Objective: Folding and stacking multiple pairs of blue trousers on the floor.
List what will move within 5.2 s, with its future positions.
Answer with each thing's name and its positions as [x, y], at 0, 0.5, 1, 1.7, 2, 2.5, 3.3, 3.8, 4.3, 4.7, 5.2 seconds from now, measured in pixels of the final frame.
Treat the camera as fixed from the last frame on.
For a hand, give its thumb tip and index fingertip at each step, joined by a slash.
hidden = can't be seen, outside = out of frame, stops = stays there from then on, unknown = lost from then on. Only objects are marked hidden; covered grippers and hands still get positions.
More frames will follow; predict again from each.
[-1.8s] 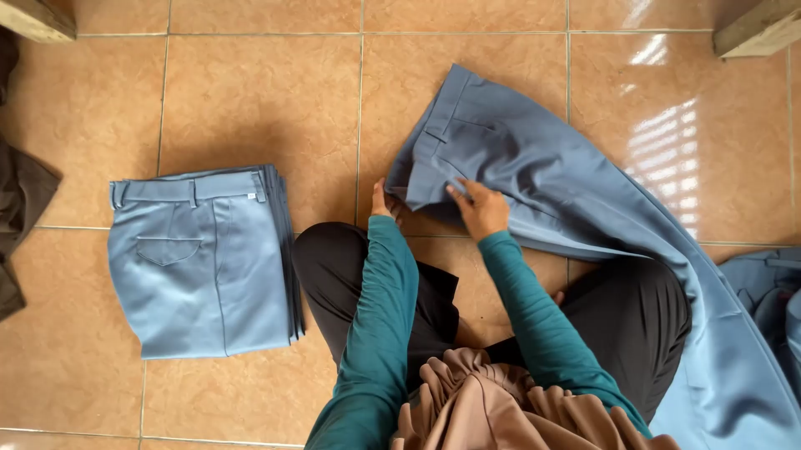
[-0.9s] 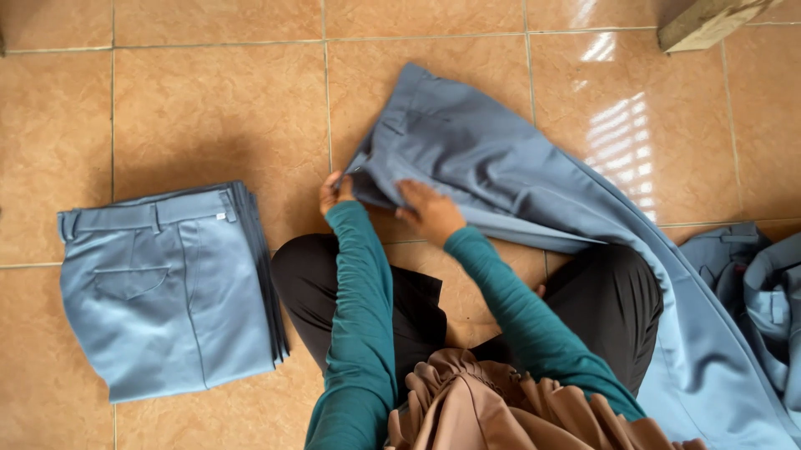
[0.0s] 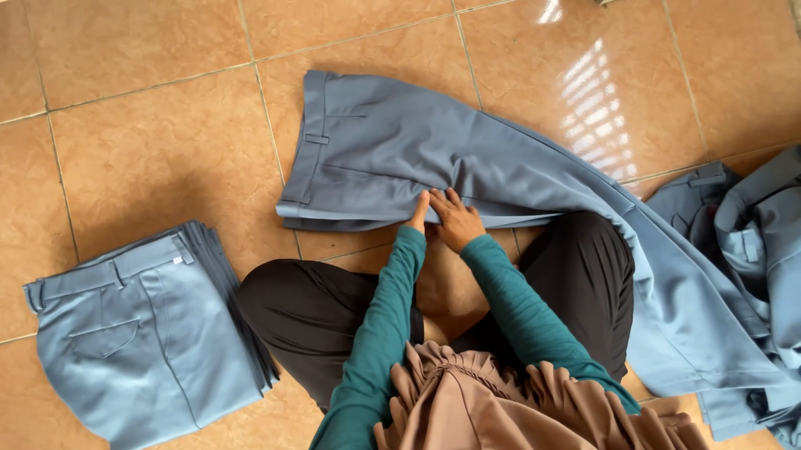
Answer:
blue trousers: [513, 169] [428, 160] [373, 160] [349, 173] [353, 174] [352, 170] [353, 164] [346, 163] [351, 170] [368, 168] [358, 170]
left hand: [435, 187]/[425, 219] [279, 225]/[315, 202] [360, 181]/[340, 159] [310, 196]/[290, 179] [409, 189]/[398, 159] [406, 187]/[394, 158] [400, 206]/[404, 192] [399, 216]/[395, 211] [418, 201]/[418, 215] [363, 154]/[355, 133] [341, 126]/[339, 110]
right hand: [436, 223]/[425, 194] [467, 220]/[447, 198] [427, 230]/[419, 199] [496, 188]/[491, 168] [561, 178]/[585, 166] [560, 161]/[576, 152] [545, 88]/[541, 70] [542, 156]/[551, 147] [556, 160]/[565, 152] [584, 177]/[588, 169] [562, 169]/[574, 164]

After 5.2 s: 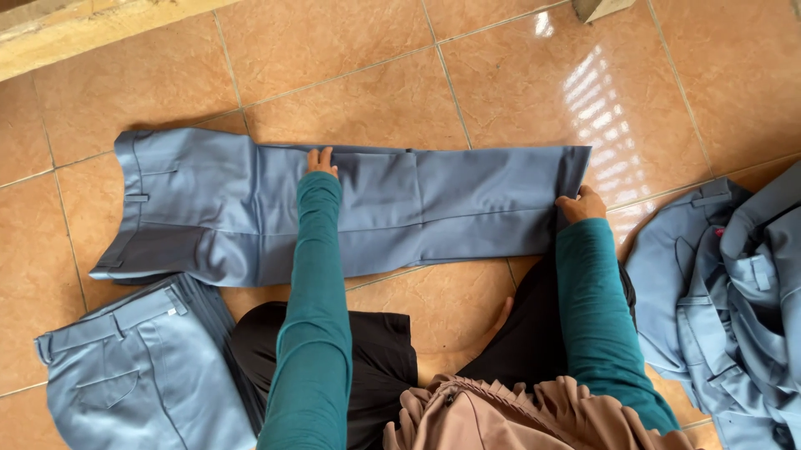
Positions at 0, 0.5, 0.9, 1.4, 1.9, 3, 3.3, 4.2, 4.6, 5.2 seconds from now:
blue trousers: [350, 210] [338, 202] [336, 195] [344, 196] [349, 200] [387, 211] [376, 232] [332, 198] stops
left hand: [332, 166]/[329, 151] [309, 153]/[290, 128] [381, 232]/[380, 226] [377, 252]/[377, 249] [387, 263]/[386, 259] [449, 274]/[454, 241] [508, 299]/[496, 272] [361, 237]/[351, 222] [406, 239]/[391, 214] [408, 241]/[393, 215]
right hand: [557, 199]/[571, 192] [559, 200]/[567, 196] [566, 189]/[576, 185] [565, 190]/[570, 195] [573, 192]/[578, 200] [658, 213]/[650, 197] [592, 176]/[598, 169] [503, 214]/[518, 200] [408, 230]/[410, 206] [487, 197]/[510, 173]

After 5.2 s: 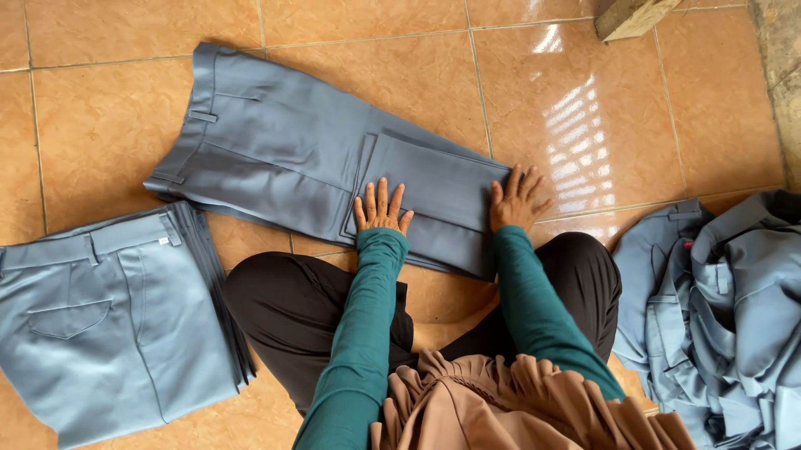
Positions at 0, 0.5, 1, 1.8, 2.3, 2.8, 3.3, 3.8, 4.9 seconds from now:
blue trousers: [338, 160] [333, 161] [339, 170] [437, 196] [414, 169] [413, 173] [416, 173] [436, 171] [428, 185]
left hand: [412, 213]/[402, 186] [412, 213]/[402, 186] [405, 251]/[368, 205] [491, 303]/[474, 250] [463, 261]/[451, 260] [357, 176]/[306, 181] [355, 193]/[320, 187] [366, 191]/[358, 192] [402, 210]/[391, 185]
right hand: [493, 183]/[517, 165] [469, 210]/[480, 189] [492, 231]/[520, 214] [562, 197]/[575, 172] [427, 211]/[438, 191] [430, 224]/[432, 199] [457, 216]/[472, 191] [477, 209]/[497, 184] [441, 184]/[451, 159]

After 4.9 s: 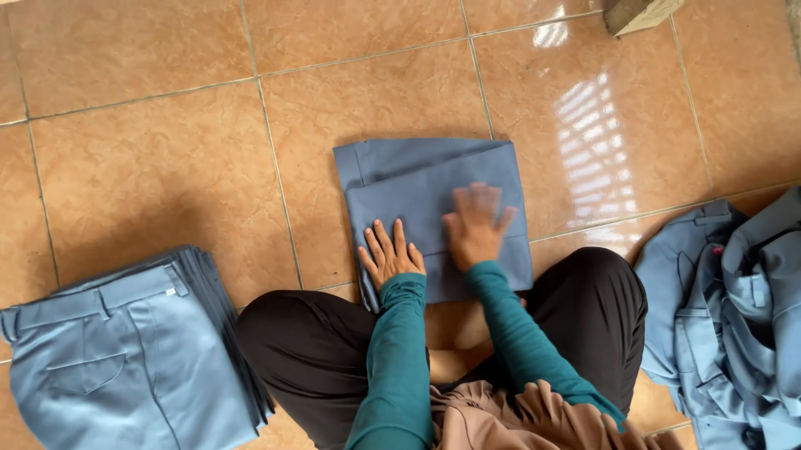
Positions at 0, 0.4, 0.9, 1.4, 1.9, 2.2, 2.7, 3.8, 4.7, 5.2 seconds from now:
blue trousers: [436, 219] [432, 218] [434, 213] [434, 216] [435, 220] [435, 220] [435, 225] [411, 223] [423, 220] [425, 222]
left hand: [411, 246]/[398, 222] [406, 246]/[397, 220] [405, 246]/[396, 220] [406, 246]/[396, 221] [385, 247]/[368, 227] [386, 247]/[343, 236] [381, 248]/[356, 241] [444, 283]/[425, 251] [417, 255]/[398, 233] [376, 248]/[339, 240]
right hand: [450, 216]/[458, 190] [470, 166]/[480, 139] [436, 241]/[440, 215] [479, 231]/[490, 209] [481, 233]/[492, 211] [485, 247]/[501, 217] [465, 317]/[470, 258] [463, 266]/[474, 243] [451, 259]/[465, 232] [454, 260]/[468, 231]

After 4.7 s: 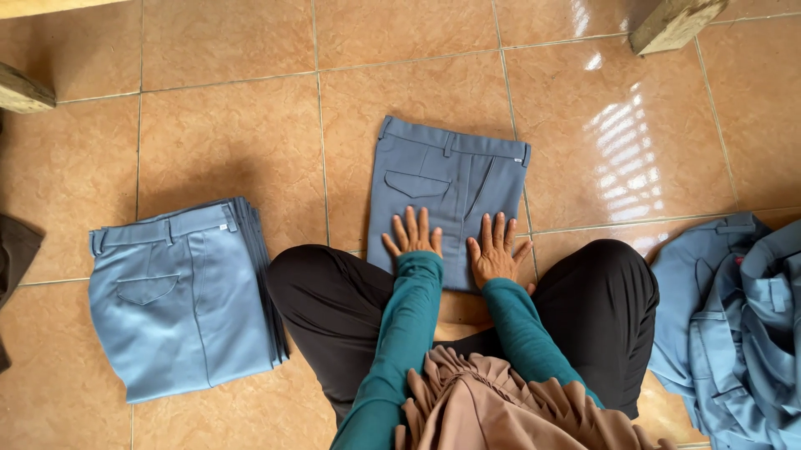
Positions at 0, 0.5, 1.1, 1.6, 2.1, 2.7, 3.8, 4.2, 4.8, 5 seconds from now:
blue trousers: [447, 200] [449, 203] [458, 212] [380, 211] [180, 286] [198, 292] [184, 299] stops
left hand: [439, 231]/[423, 211] [402, 226]/[370, 214] [424, 220]/[406, 225] [327, 180]/[307, 182] [112, 301]/[94, 306] [153, 341]/[122, 349] [224, 248]/[189, 243] [298, 206]/[266, 194] [417, 204]/[393, 187] [433, 205]/[410, 186]
right hand: [470, 238]/[485, 216] [472, 239]/[488, 216] [493, 229]/[507, 223] [402, 214]/[409, 190] [220, 298]/[243, 256] [230, 332]/[243, 288] [260, 260]/[246, 225] [325, 228]/[321, 195] [421, 212]/[437, 183] [436, 213]/[453, 186]

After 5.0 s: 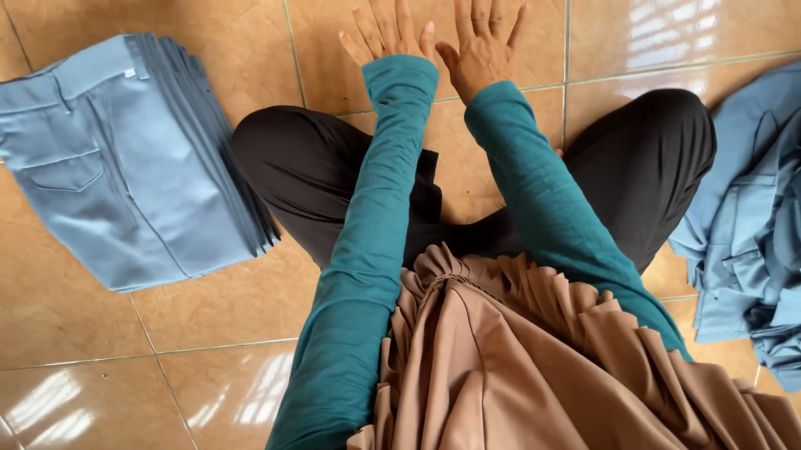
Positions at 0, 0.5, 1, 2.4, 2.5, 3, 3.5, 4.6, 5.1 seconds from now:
left hand: [428, 23]/outside [608, 34]/outside [775, 182]/[798, 145] [756, 30]/outside outside outside outside [351, 15]/outside [396, 33]/outside
right hand: [434, 35]/outside [614, 39]/outside outside outside outside outside [688, 18]/outside [472, 34]/[467, 13] [430, 57]/[429, 20]

